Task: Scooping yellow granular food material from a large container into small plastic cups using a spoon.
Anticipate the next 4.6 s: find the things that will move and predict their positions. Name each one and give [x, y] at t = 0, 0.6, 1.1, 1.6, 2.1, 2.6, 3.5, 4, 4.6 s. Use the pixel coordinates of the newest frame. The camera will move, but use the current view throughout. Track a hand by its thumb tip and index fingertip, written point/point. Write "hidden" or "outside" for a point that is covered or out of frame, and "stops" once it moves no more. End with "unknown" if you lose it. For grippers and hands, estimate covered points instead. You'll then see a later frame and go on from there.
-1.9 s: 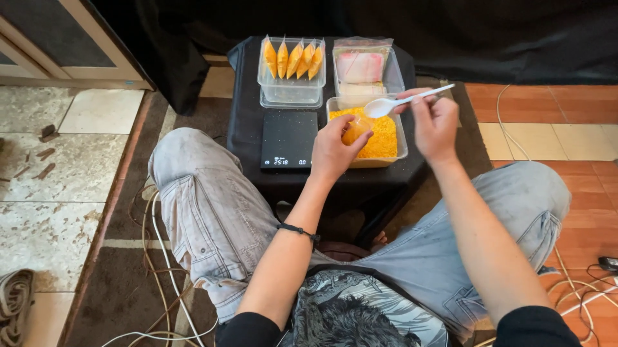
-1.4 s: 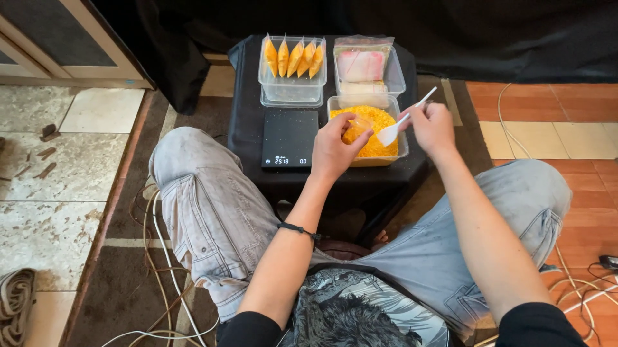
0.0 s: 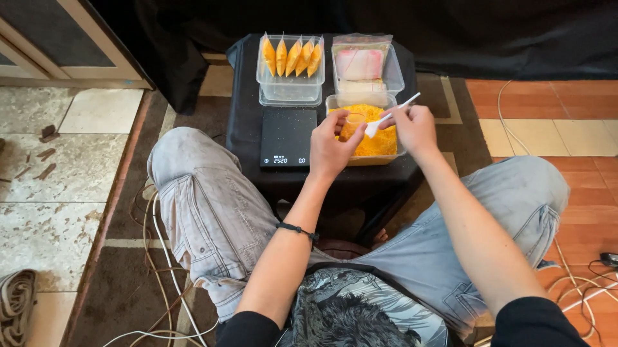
white plastic spoon: [389, 116] [407, 107] [408, 100] [406, 105] [399, 111] [402, 98] [400, 110] [397, 102] [387, 114]
right hand: [392, 110]/[381, 118] [414, 102]/[399, 104] [418, 96]/[400, 94] [417, 101]/[400, 102] [404, 108]/[389, 113] [408, 95]/[389, 94] [408, 104]/[393, 111] [401, 100]/[384, 102] [382, 118]/[373, 128]

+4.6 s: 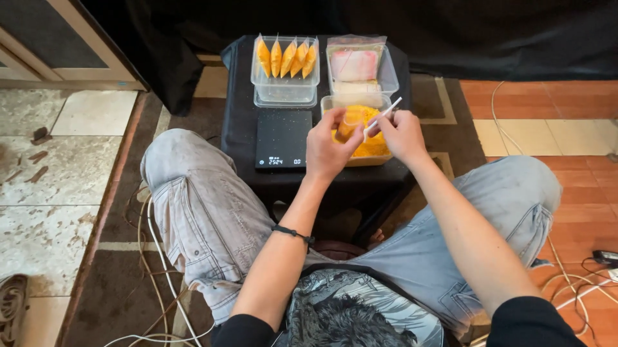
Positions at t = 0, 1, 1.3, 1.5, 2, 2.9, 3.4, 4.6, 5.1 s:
white plastic spoon: [382, 115] [380, 110] [409, 99] [384, 119] [408, 105] [410, 96] [394, 95] [391, 95] [390, 115]
right hand: [377, 118]/[369, 129] [382, 110]/[370, 111] [417, 97]/[400, 103] [379, 115]/[381, 128] [415, 103]/[398, 104] [419, 95]/[403, 98] [400, 93]/[382, 94] [393, 92]/[382, 106] [387, 114]/[389, 115]

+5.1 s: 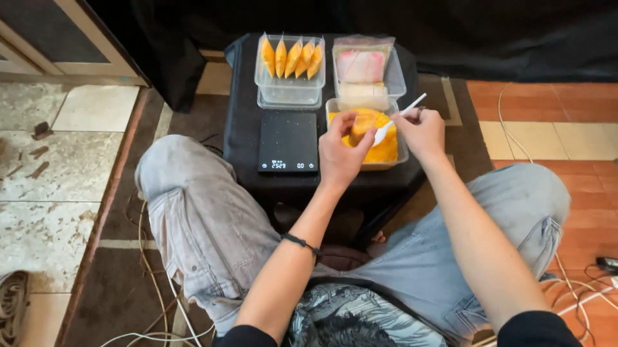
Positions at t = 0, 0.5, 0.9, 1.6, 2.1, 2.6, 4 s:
small zip bag of yellow granules: [362, 127] [365, 119] [376, 123] [362, 104] [358, 104] [270, 61] [267, 68]
left hand: [374, 130]/[355, 113] [379, 115]/[357, 105] [352, 136]/[359, 113] [360, 87]/[358, 80] [348, 82]/[343, 83] [266, 42]/[265, 51] [338, 74]/[334, 81]
right hand: [395, 118]/[396, 119] [362, 135]/[373, 100] [372, 128]/[375, 100] [364, 91]/[365, 78] [376, 84]/[370, 81] [376, 68]/[383, 64] [366, 112]/[369, 96]

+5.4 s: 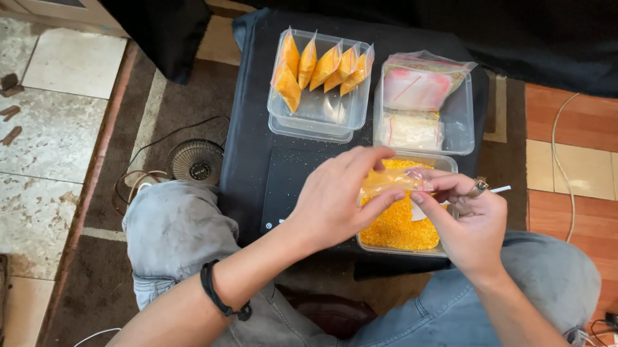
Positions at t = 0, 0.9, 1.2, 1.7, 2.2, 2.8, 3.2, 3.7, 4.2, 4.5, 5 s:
white plastic spoon: [454, 200] [454, 200] [454, 200] [461, 205] [469, 185] [499, 220] [471, 187] [479, 186] [514, 196] [469, 183] [478, 182]
small clear zip bag: [394, 183] [403, 210] [394, 185] [393, 187] [405, 194] [412, 207] [406, 196] [409, 197] [409, 198] [409, 194] [406, 200]
left hand: [401, 194]/[392, 155] [422, 227]/[418, 193] [405, 206]/[407, 171] [406, 197]/[408, 175] [413, 206]/[416, 181] [424, 220]/[426, 192] [414, 208]/[416, 183] [414, 213]/[416, 184] [421, 213]/[421, 185] [416, 204]/[415, 182] [416, 211]/[415, 189]
right hand: [414, 195]/[423, 190] [417, 219]/[417, 218] [543, 188]/[553, 169] [460, 203]/[456, 198] [482, 186]/[477, 180] [524, 230]/[512, 230] [487, 191]/[479, 182] [498, 186]/[490, 177] [537, 196]/[524, 190] [484, 188]/[479, 178] [496, 185]/[489, 176]

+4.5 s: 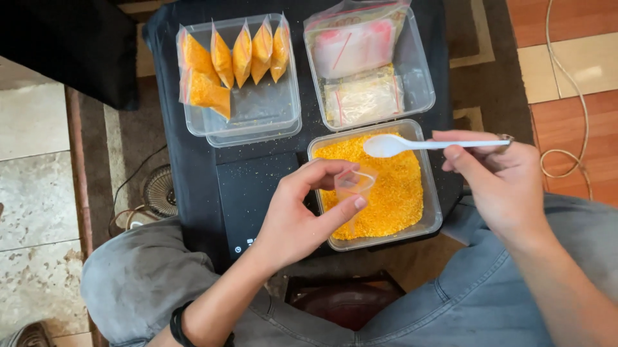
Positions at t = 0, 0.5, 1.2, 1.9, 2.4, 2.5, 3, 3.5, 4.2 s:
white plastic spoon: [431, 145] [439, 142] [436, 138] [443, 163] [436, 141] [428, 146] [441, 161] [423, 148] [452, 165]
left hand: [361, 199]/[357, 171] [365, 206]/[361, 177] [359, 200]/[359, 180] [361, 207]/[359, 178] [361, 204]/[363, 184] [361, 203]/[361, 185] [362, 209]/[360, 178] [361, 204]/[362, 186] [363, 208]/[361, 181]
right hand: [448, 147]/[440, 135] [459, 141]/[450, 131] [453, 141]/[445, 130] [467, 169]/[462, 152] [453, 143]/[443, 133] [446, 147]/[434, 137] [463, 164]/[458, 146] [441, 150]/[431, 138] [478, 168]/[470, 153]

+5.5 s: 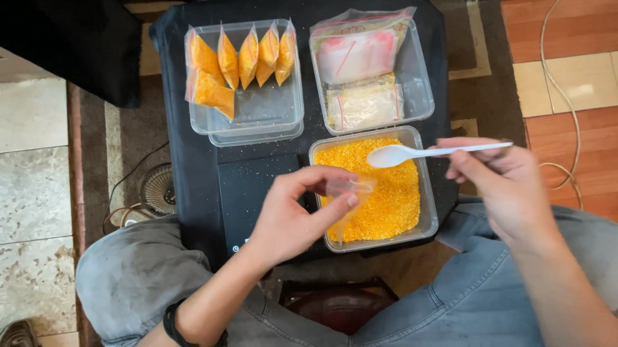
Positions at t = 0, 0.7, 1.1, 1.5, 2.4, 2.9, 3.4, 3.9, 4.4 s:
white plastic spoon: [435, 152] [443, 160] [434, 150] [413, 152] [423, 150] [445, 147] [422, 147] [414, 148] [444, 142]
small clear zip bag: [348, 196] [352, 198] [349, 199] [346, 194] [342, 194] [344, 195] [331, 188] [344, 195] [337, 196]
left hand: [354, 197]/[359, 181] [361, 209]/[362, 180] [356, 200]/[358, 183] [353, 201]/[350, 179] [350, 198]/[348, 178] [355, 202]/[355, 177] [339, 187]/[340, 169] [350, 205]/[353, 177] [346, 197]/[351, 174]
right hand: [454, 156]/[444, 144] [465, 165]/[463, 149] [454, 150]/[444, 138] [429, 151]/[419, 143] [440, 151]/[429, 142] [471, 148]/[462, 136] [438, 151]/[430, 137] [432, 150]/[424, 140] [467, 145]/[459, 132]

